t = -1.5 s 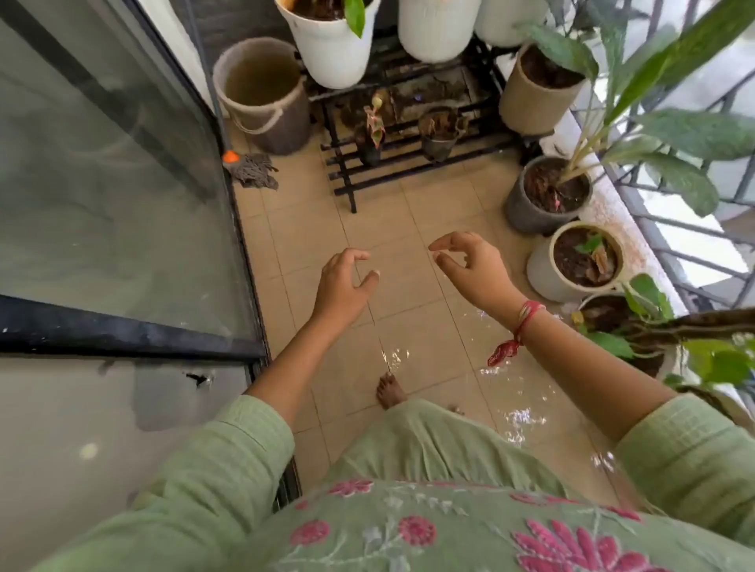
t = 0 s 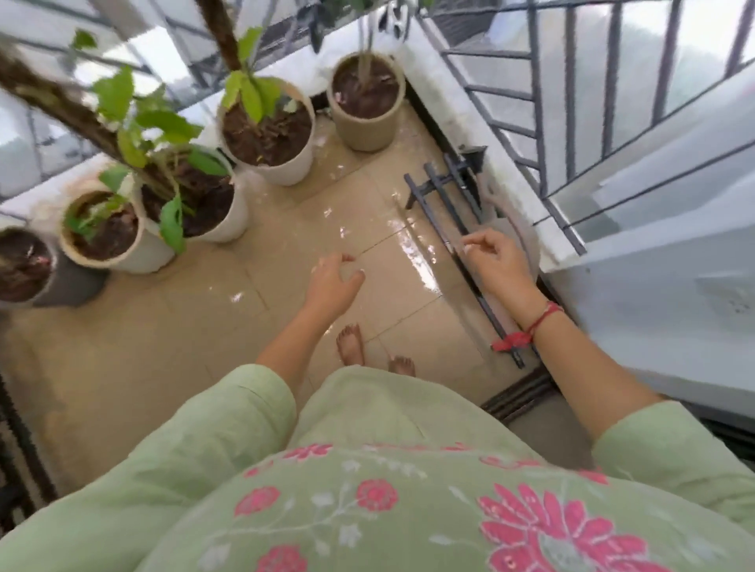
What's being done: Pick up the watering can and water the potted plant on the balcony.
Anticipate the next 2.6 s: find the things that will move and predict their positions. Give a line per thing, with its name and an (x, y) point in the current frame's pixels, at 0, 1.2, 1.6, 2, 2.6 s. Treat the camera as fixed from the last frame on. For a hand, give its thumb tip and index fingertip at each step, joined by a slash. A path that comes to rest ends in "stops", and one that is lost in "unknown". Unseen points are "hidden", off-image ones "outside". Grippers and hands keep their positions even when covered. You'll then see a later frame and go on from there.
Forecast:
grey-brown watering can with black nozzle: (514, 233) (514, 233) (514, 233) (508, 241) (499, 206)
left hand: (360, 270)/(352, 258) (485, 226)/(483, 226) (483, 219)/(476, 221) (494, 213)/(483, 208) (457, 163)/(455, 166)
right hand: (468, 248)/(461, 245) (545, 275)/(547, 270) (526, 281)/(546, 276) (522, 281)/(523, 282) (521, 256)/(523, 256)

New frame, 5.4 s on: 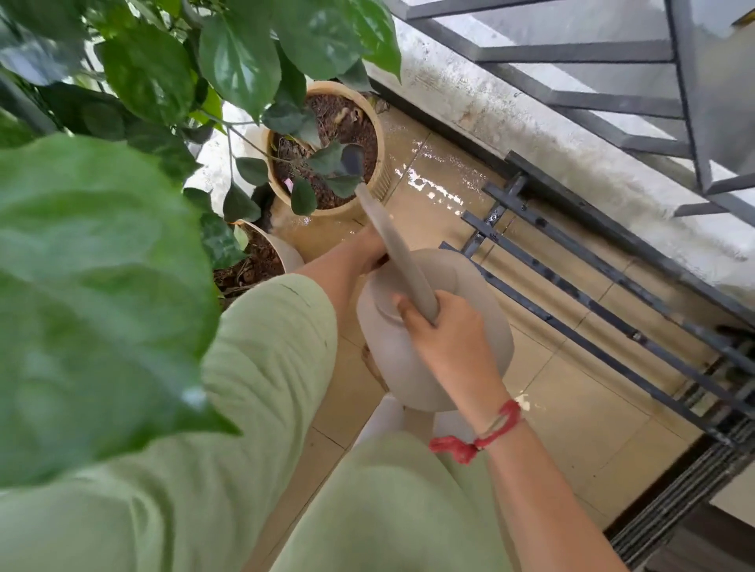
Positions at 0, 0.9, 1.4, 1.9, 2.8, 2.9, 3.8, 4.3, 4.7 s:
grey-brown watering can with black nozzle: (425, 316) (428, 328) (362, 328) (370, 369) (273, 460) (258, 466) (314, 448) (302, 378) (291, 369)
right hand: (399, 292)/(421, 325) (407, 315)/(436, 348) (343, 336)/(389, 354) (360, 382)/(400, 382) (268, 455)/(303, 466) (245, 458)/(281, 460) (306, 432)/(331, 444) (275, 354)/(308, 362) (266, 341)/(288, 349)

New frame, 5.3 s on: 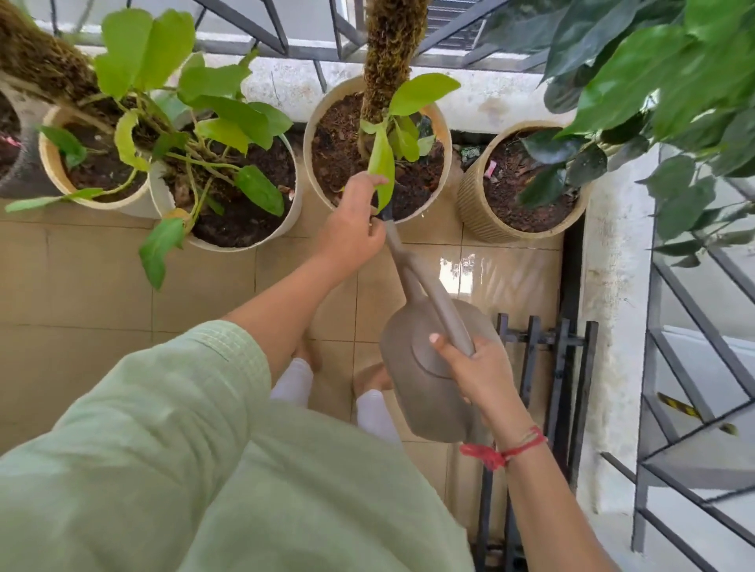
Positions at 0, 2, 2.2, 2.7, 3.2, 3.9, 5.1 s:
grey-brown watering can with black nozzle: (438, 356) (164, 301) (156, 307) (207, 350) (255, 316) (243, 286) (119, 354)
left hand: (374, 221)/(385, 184) (182, 170)/(182, 186) (191, 180)/(190, 185) (119, 158)/(118, 167) (121, 173)/(103, 179) (137, 178)/(139, 190) (101, 248)/(97, 217)
right hand: (432, 331)/(449, 358) (147, 272)/(188, 309) (162, 264)/(174, 300) (196, 312)/(236, 349) (260, 259)/(274, 300) (243, 219)/(261, 262) (113, 359)/(112, 377)

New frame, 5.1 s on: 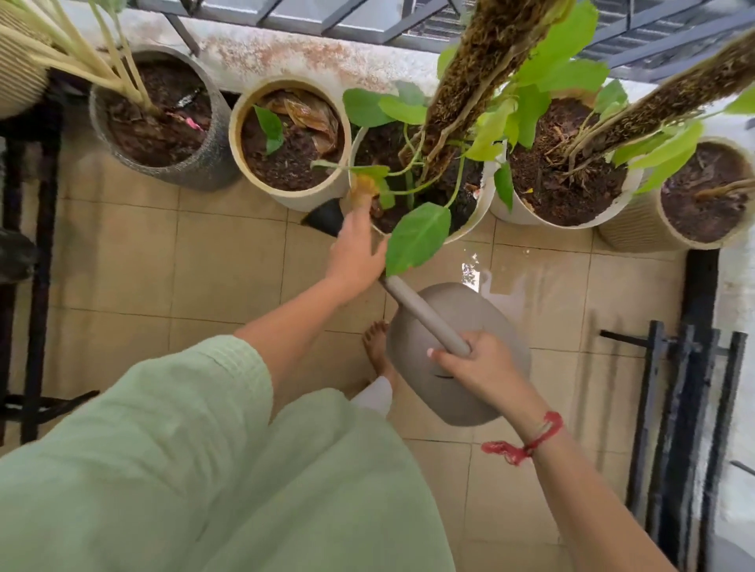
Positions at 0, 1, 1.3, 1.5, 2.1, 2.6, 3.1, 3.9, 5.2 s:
grey-brown watering can with black nozzle: (448, 342) (173, 255) (196, 237) (214, 247) (249, 216) (295, 269) (256, 290) (267, 254) (158, 229)
left hand: (393, 234)/(372, 203) (191, 241)/(145, 173) (219, 202)/(186, 156) (235, 199)/(226, 178) (242, 126)/(251, 143) (319, 173)/(323, 189) (270, 205)/(268, 216) (299, 183)/(297, 206) (23, 76)/outside
right hand: (430, 348)/(454, 365) (186, 298)/(246, 338) (224, 260)/(264, 313) (256, 274)/(257, 303) (267, 225)/(270, 257) (319, 294)/(316, 318) (267, 306)/(276, 341) (268, 265)/(268, 282) (164, 238)/(174, 254)

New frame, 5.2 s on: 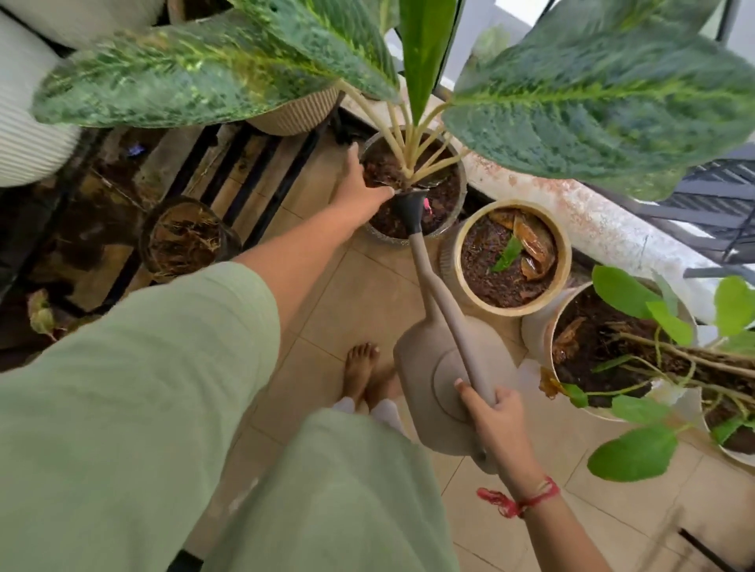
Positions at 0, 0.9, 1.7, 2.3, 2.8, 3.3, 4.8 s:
grey-brown watering can with black nozzle: (449, 372) hidden (435, 389) (479, 330) (451, 368) (391, 363) (200, 127)

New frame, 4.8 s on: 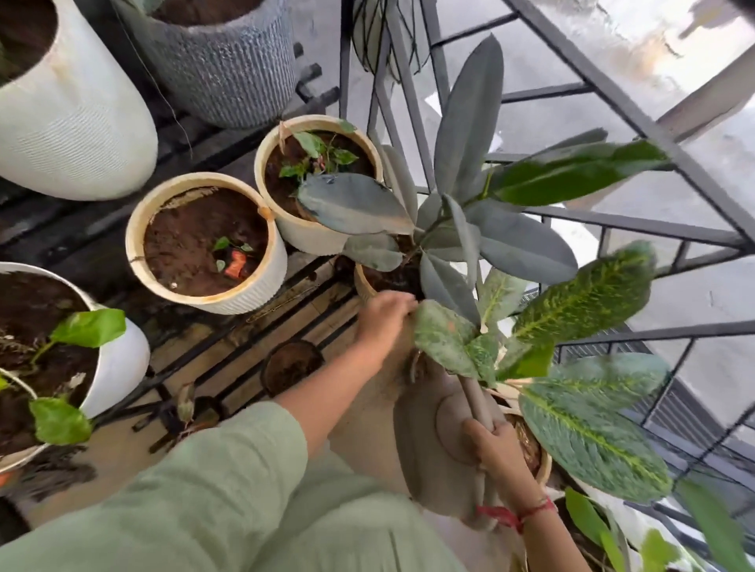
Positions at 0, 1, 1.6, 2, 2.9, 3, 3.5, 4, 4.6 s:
grey-brown watering can with black nozzle: (446, 430) (408, 397) (417, 421) (435, 431) (421, 446) (416, 448) (429, 463) (432, 504) (413, 439)
left hand: (402, 305)/(412, 298) (431, 280)/(418, 249) (441, 202)/(427, 223) (393, 188)/(400, 221) (386, 282)/(376, 239) (375, 294)/(373, 255) (356, 371)/(357, 357) (368, 403)/(374, 391) (370, 312)/(361, 322)
right hand: (460, 423)/(474, 437) (424, 367)/(431, 378) (438, 395)/(446, 401) (461, 402)/(468, 408) (446, 413)/(456, 421) (439, 416)/(447, 423) (443, 451)/(461, 467) (469, 506)/(502, 546) (449, 436)/(487, 473)

